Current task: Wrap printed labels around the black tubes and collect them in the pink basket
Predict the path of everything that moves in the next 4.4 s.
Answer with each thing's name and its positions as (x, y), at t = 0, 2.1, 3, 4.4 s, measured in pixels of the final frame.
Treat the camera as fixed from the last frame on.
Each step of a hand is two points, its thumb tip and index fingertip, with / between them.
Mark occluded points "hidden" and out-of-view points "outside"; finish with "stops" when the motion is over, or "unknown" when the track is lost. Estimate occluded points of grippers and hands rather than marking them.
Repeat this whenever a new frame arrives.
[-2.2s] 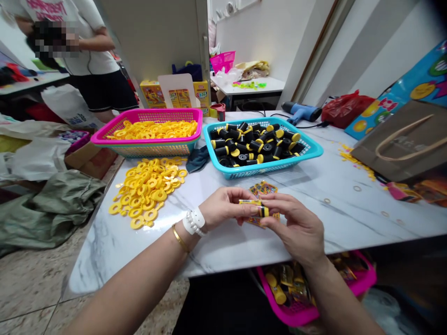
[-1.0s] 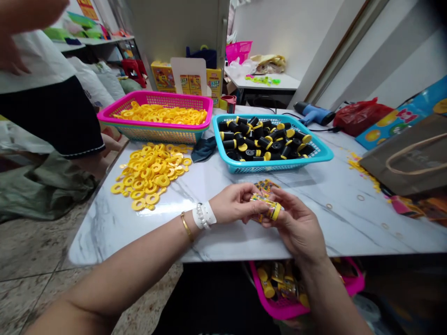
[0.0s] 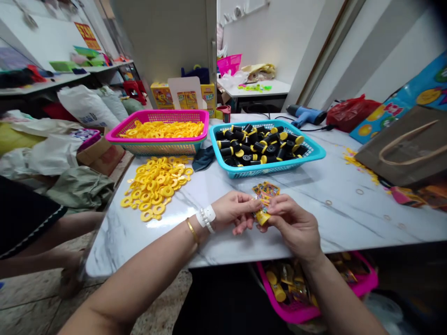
black tube with yellow cap: hidden hidden (285, 167) (292, 195)
left hand: (266, 203)/(260, 217) (233, 172)/(230, 191) (252, 211)/(251, 207) (265, 200)/(253, 198)
right hand: (268, 219)/(270, 213) (284, 215)/(283, 219) (283, 175)/(282, 158) (264, 192)/(264, 207)

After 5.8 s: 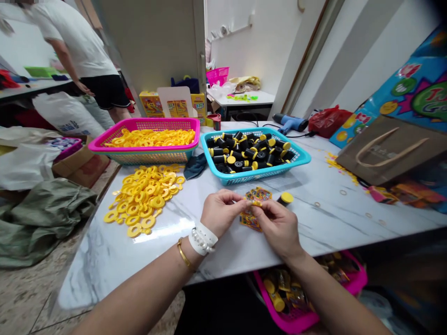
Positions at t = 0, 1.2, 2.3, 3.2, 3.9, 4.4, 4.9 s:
black tube with yellow cap: (284, 200) (264, 201) (260, 208) (249, 210) (251, 214) (259, 224) (281, 270)
yellow printed label sleeve: (252, 204) (246, 200) (248, 201) (247, 210) (249, 214) (259, 222) (281, 268)
left hand: (253, 203)/(247, 205) (247, 194)/(242, 199) (260, 210)/(253, 198) (252, 208)/(246, 206) (260, 207)/(251, 213) (262, 210)/(254, 222) (268, 222)/(256, 224)
right hand: (252, 208)/(252, 214) (265, 207)/(266, 196) (259, 219)/(264, 202) (259, 220)/(257, 207) (258, 224)/(255, 206) (262, 231)/(261, 221) (292, 284)/(286, 280)

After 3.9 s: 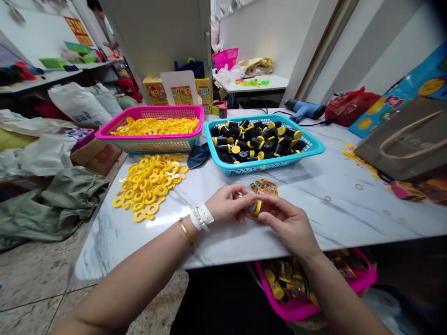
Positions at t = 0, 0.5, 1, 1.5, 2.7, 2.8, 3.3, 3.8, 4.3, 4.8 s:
black tube with yellow cap: (253, 206) (261, 216) (282, 263) (275, 286) hidden hidden hidden hidden hidden hidden
yellow printed label sleeve: (251, 206) (260, 215) (281, 261) (276, 284) hidden hidden hidden hidden hidden hidden
yellow printed label sleeve: hidden hidden hidden hidden (249, 191) (252, 190) (254, 176) (241, 170) (226, 165) (229, 168)
left hand: (263, 199)/(254, 205) (264, 202)/(256, 214) (270, 215)/(258, 215) (253, 210)/(251, 206) (245, 192)/(242, 199) (242, 194)/(242, 200) (231, 170)/(231, 184) (231, 171)/(234, 175) (221, 162)/(222, 164) (232, 170)/(231, 170)
right hand: (260, 216)/(258, 198) (263, 223)/(263, 213) (292, 277)/(286, 273) (285, 286)/(275, 282) (256, 193)/(254, 194) (253, 192)/(253, 182) (258, 167)/(254, 181) (246, 164)/(243, 174) (230, 159)/(234, 172) (234, 170)/(239, 182)

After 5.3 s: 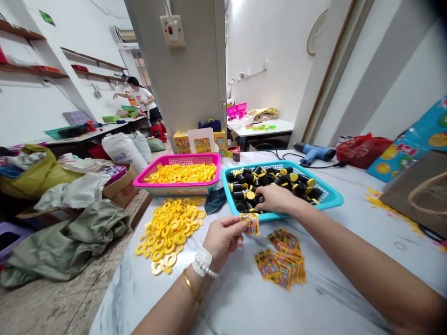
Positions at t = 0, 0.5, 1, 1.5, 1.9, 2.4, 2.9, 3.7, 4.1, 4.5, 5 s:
black tube with yellow cap: hidden (258, 194) (257, 209) (255, 210) (254, 212) (250, 220) (258, 209) (256, 219) (257, 218) (258, 217) (257, 221)
yellow printed label sleeve: (250, 224) (242, 218) (242, 216) (240, 213) (241, 216) (239, 219) (242, 217) (242, 219) stops
left hand: (251, 222)/(250, 223) (242, 215)/(242, 217) (239, 216)/(239, 216) (237, 214)/(237, 214) (240, 215)/(240, 216) (238, 213)/(238, 219) (238, 213)/(238, 216) (238, 215)/(239, 218) stops
right hand: (257, 208)/(260, 202) (253, 196)/(258, 192) (258, 213)/(257, 202) (254, 212)/(254, 205) (253, 212)/(257, 207) (249, 227)/(252, 214) (256, 212)/(261, 205) (253, 225)/(256, 213) (255, 223)/(257, 212) (255, 219)/(261, 210) (254, 227)/(257, 214)

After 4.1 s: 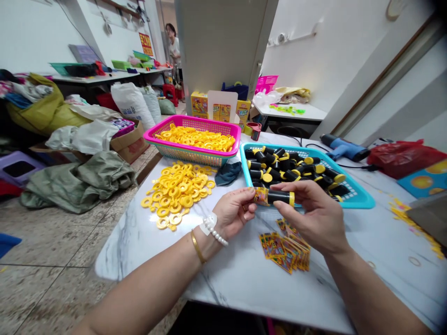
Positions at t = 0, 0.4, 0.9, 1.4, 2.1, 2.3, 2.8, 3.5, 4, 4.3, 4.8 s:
black tube with yellow cap: (280, 197) (284, 196) (279, 200) (280, 206) (284, 196) (290, 197) (268, 197) (266, 202) (263, 208) (261, 202) (259, 197)
yellow printed label sleeve: (261, 195) (262, 197) (260, 198) (261, 199) (266, 192) (269, 193) (255, 194) (258, 204) (258, 207) (258, 202) (258, 196)
left hand: (257, 191)/(257, 193) (259, 192)/(259, 195) (257, 192)/(259, 194) (261, 193)/(259, 198) (260, 187)/(260, 195) (268, 193)/(260, 186) (276, 207)/(265, 201) (270, 197)/(262, 200) (276, 206)/(266, 205) (264, 188)/(260, 197) (276, 206)/(267, 196)
right hand: (275, 202)/(281, 191) (280, 197)/(288, 190) (274, 206)/(281, 193) (275, 212)/(283, 201) (277, 202)/(286, 190) (281, 204)/(291, 191) (272, 206)/(274, 195) (274, 206)/(272, 193) (269, 214)/(269, 206) (270, 208)/(271, 201) (267, 209)/(271, 199)

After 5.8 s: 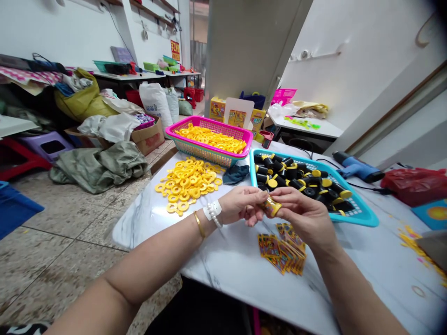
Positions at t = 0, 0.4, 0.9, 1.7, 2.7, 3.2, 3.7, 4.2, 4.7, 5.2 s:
black tube with yellow cap: (270, 206) (261, 209) (285, 237) hidden hidden hidden hidden hidden hidden hidden
yellow printed label sleeve: (270, 205) (260, 209) (283, 236) hidden hidden hidden hidden hidden hidden hidden
turquoise basket of black tubes: (308, 186) (308, 186) (308, 186) (308, 186) (306, 174) (299, 159) (302, 164) (292, 158) (291, 156) (292, 161)
left hand: (272, 194)/(267, 207) (271, 187)/(262, 206) (269, 184)/(264, 198) (261, 183)/(251, 186) (265, 172)/(261, 168) (259, 160)/(256, 160) (258, 163)/(257, 169) (255, 162)/(255, 169) (251, 161)/(247, 164) (248, 165)/(245, 162)
right hand: (274, 213)/(275, 203) (266, 212)/(266, 205) (297, 246)/(295, 241) outside/(356, 329) (349, 194)/(346, 190) (341, 181)/(338, 184) (341, 188)/(337, 188) (338, 183)/(339, 183) (329, 183)/(331, 183) (326, 191)/(331, 193)

